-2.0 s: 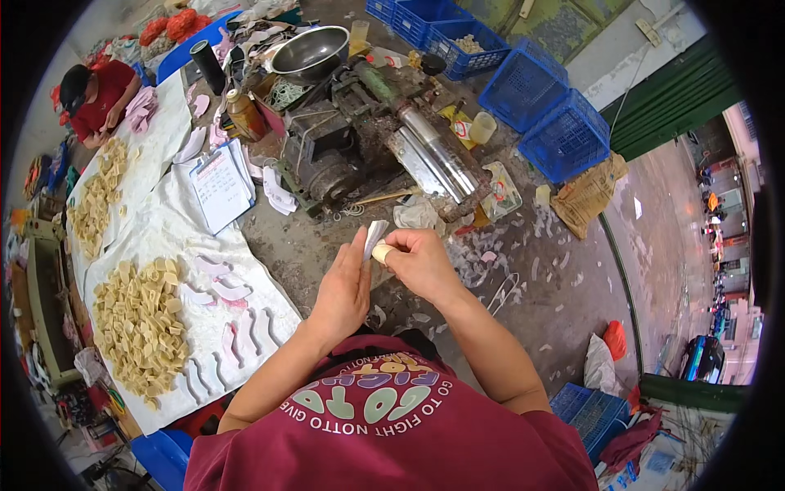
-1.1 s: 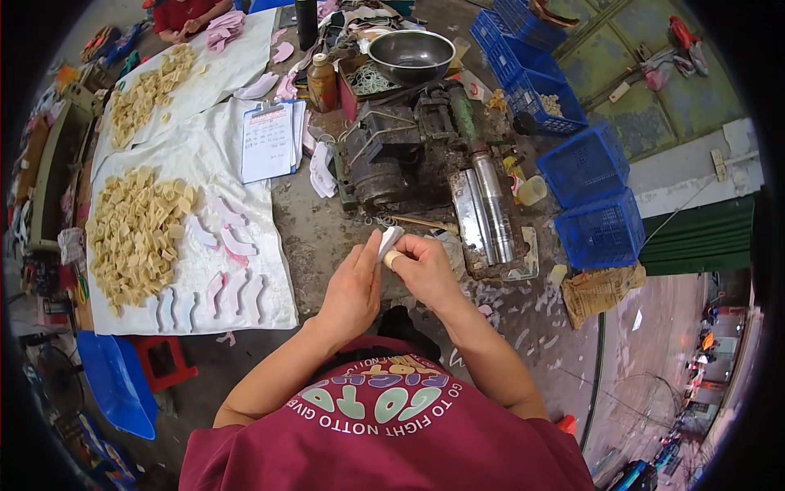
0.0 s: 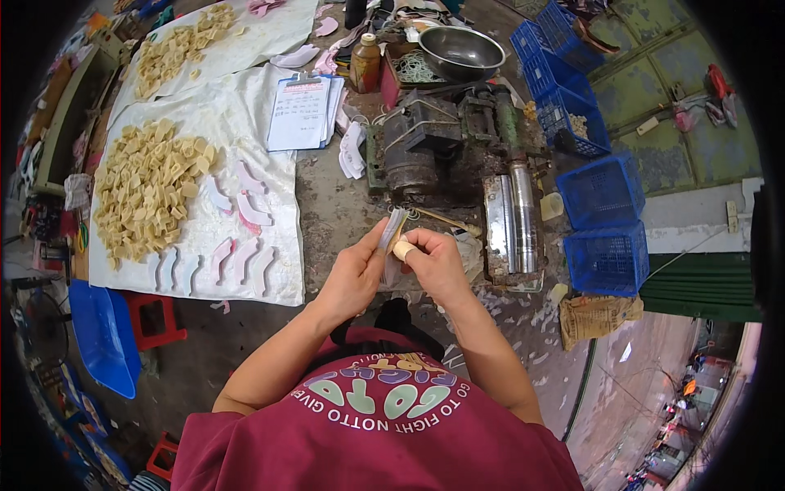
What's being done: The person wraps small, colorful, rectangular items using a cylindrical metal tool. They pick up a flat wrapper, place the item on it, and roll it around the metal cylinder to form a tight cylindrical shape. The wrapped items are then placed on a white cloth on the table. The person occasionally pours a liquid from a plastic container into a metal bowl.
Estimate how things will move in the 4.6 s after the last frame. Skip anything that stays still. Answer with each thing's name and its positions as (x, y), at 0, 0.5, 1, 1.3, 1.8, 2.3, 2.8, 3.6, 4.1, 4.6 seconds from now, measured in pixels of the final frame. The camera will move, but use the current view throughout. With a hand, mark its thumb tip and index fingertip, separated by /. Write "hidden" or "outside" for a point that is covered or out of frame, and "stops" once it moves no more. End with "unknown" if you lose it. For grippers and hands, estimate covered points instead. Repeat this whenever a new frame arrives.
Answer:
stack of curved wrappers: (392, 232) (390, 232) (389, 237) (362, 246) (296, 249) hidden hidden hidden hidden hidden
left hand: (382, 251)/(388, 220) (383, 255)/(388, 220) (387, 255)/(395, 226) (356, 239)/(369, 231) (299, 261)/(299, 252) (317, 227)/(321, 198) (401, 150)/(401, 129) (517, 119)/(533, 132) (506, 117)/(530, 128) (512, 115)/(531, 124)
right hand: (398, 246)/(394, 249) (399, 253)/(396, 249) (397, 252)/(397, 256) (400, 256)/(394, 255) (445, 334)/(451, 321) (443, 355)/(447, 351) (428, 377)/(430, 376) (489, 355)/(490, 356) (484, 352)/(484, 351) (474, 374)/(474, 374)

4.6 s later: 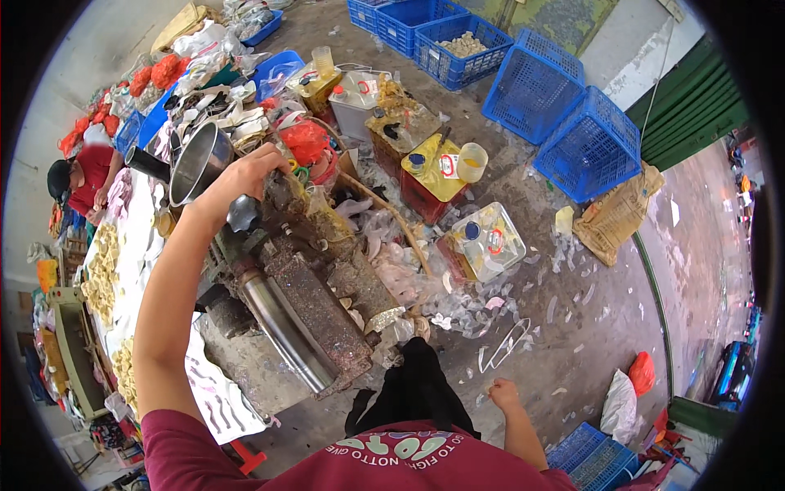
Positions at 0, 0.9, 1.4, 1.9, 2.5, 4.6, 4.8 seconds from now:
translucent plastic cup: (471, 162) (471, 162) (471, 162) (471, 160) (466, 111) (260, 168) (258, 171)
left hand: (252, 191)/(280, 173) (235, 207)/(259, 181) (218, 193)/(243, 181) (209, 203)/(209, 216) (219, 209)/(227, 215) (217, 210)/(258, 172) (216, 209)/(256, 170)
right hand: (492, 389)/(493, 387) (322, 199)/(290, 173) (471, 235)/(492, 216) (461, 182)/(484, 168) (464, 140)/(476, 107) (295, 144)/(258, 127) (285, 144)/(252, 128)

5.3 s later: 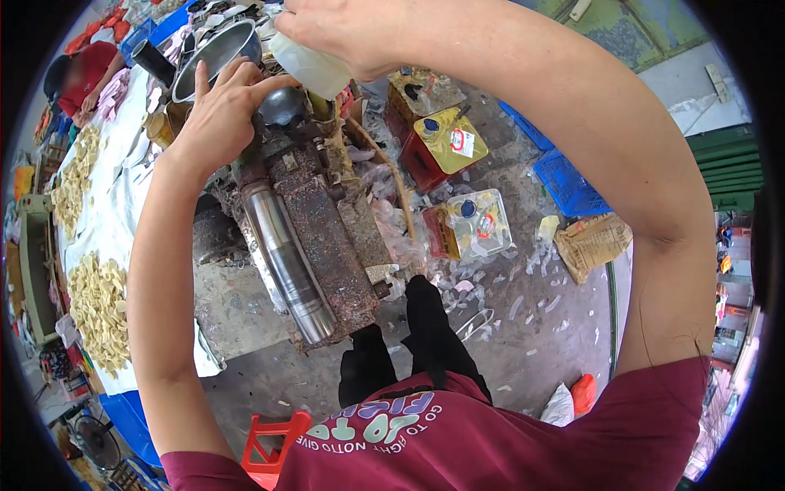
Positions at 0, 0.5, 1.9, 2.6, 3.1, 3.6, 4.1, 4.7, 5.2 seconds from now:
translucent plastic cup: (312, 65) (305, 63) (314, 70) (382, 88) (413, 129) (516, 205) (500, 206) (490, 213) (490, 213)
left hand: (232, 109)/(290, 74) (229, 109)/(286, 73) (228, 110)/(287, 74) (231, 120)/(291, 81) (229, 109)/(281, 83) (92, 177)/(87, 145) (144, 405)/(142, 404) (200, 401)/(200, 404) (204, 339)/(197, 339)
right hand: (342, 47)/(311, 17) (338, 44)/(304, 15) (346, 66)/(312, 32) (397, 130)/(408, 72) (410, 171)/(424, 120) (487, 230)/(507, 218) (474, 224)/(497, 228) (459, 295)/(458, 287) (253, 358)/(252, 349)

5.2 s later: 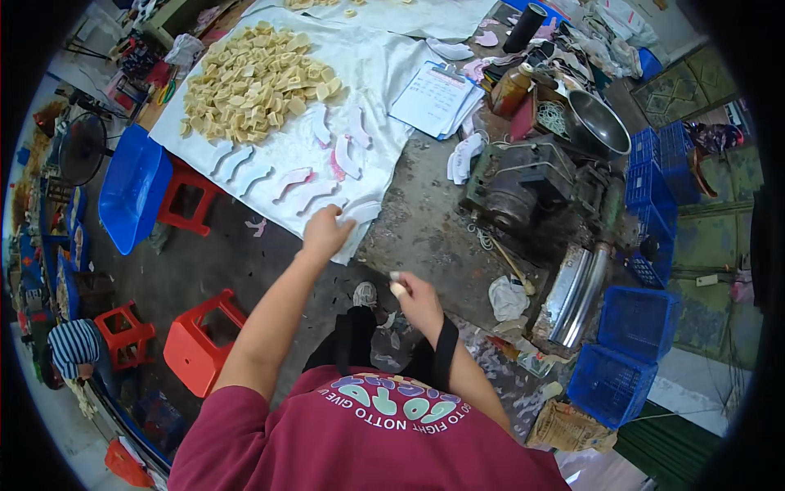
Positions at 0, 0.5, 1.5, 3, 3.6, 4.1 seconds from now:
stack of curved wrappers: (361, 211) (369, 221) (506, 365) (607, 308) (629, 314) (604, 309)
curved iridescent wrapper with white back: hidden hidden (504, 357) (599, 307) (455, 224) (466, 265)
left hand: (351, 223)/(337, 213) (359, 231)/(349, 222) (480, 358)/(475, 361) (554, 294)/(558, 283) (441, 237)/(442, 231) (582, 312)/(579, 312)
right hand: (394, 289)/(393, 280) (428, 269)/(425, 270) (479, 369)/(494, 338) (598, 310)/(589, 311) (641, 302)/(618, 304) (583, 332)/(594, 272)

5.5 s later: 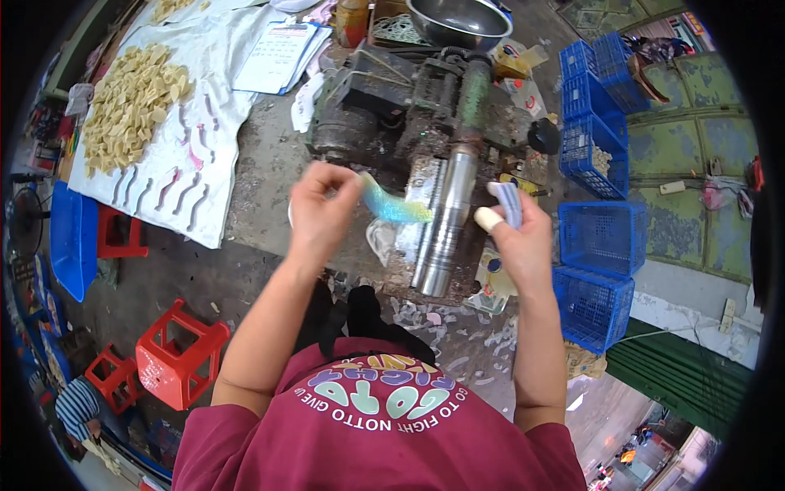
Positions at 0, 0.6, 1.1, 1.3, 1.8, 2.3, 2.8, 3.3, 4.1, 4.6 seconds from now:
stack of curved wrappers: (509, 205) (506, 227) (473, 240) (472, 239) (496, 261) (542, 221) (519, 205) (508, 228) (551, 230) (489, 203)
curved blue-green wrapper with white back: (395, 205) (291, 194) (291, 205) stops
curved purple-blue wrapper with white back: hidden hidden hidden hidden (492, 272) (501, 234) (378, 197) (281, 196) (289, 209) (289, 209)
curved pink wrapper with white back: hidden hidden hidden hidden hidden hidden hidden hidden (495, 235) (425, 219)
left hand: (358, 181)/(355, 181) (309, 229)/(308, 213) (464, 248)/(464, 253) (470, 253)/(466, 258) (474, 270)/(474, 273) (436, 233)/(434, 222) (341, 181)/(339, 182) (291, 226)/(290, 213) (477, 242)/(475, 244) (409, 215)/(409, 206)
right hand: (483, 215)/(491, 193) (467, 245)/(483, 189) (428, 264)/(449, 194) (432, 264)/(458, 197) (467, 308)/(452, 229) (510, 230)/(517, 193) (486, 215)/(502, 184) (477, 242)/(490, 184) (530, 231)/(535, 180) (468, 219)/(473, 182)

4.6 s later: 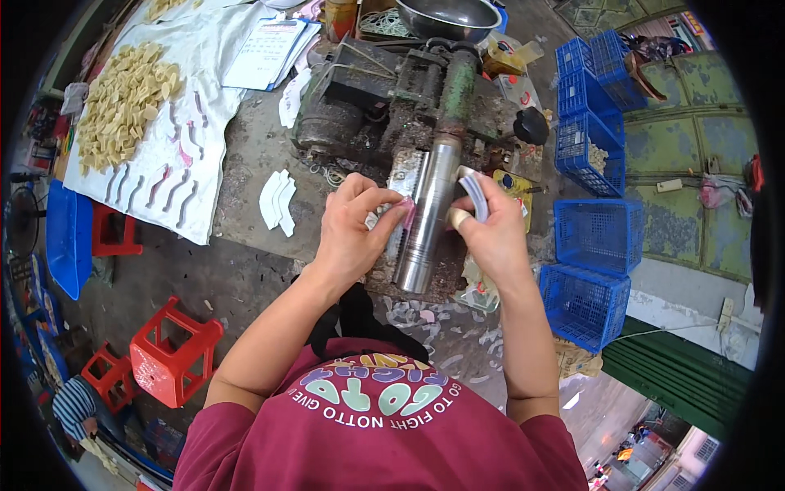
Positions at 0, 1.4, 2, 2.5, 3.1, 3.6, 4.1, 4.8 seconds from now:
stack of curved wrappers: (475, 196) (467, 243) (521, 207) (509, 192) (476, 200) (474, 229) (535, 216) (509, 188)
curved pink wrapper with white back: (407, 214) (261, 198) stops
curved yellow-green wrapper with white back: hidden (461, 260) (477, 223) (355, 191) (255, 194) stops
curved yellow-green wrapper: hidden hidden hidden hidden hidden (468, 238) (485, 226) (266, 162)
left hand: (392, 209)/(392, 200) (446, 254)/(451, 258) (408, 218)/(409, 203) (326, 173)/(321, 177) (314, 194)/(311, 182) (464, 237)/(463, 239) (459, 235)/(461, 221) (245, 168)/(241, 167)
right hand: (453, 213)/(458, 176) (420, 302)/(420, 203) (489, 222)/(495, 182) (476, 207)/(490, 172) (422, 225)/(456, 166) (419, 263)/(437, 187) (501, 227)/(504, 178) (477, 201)/(494, 165)

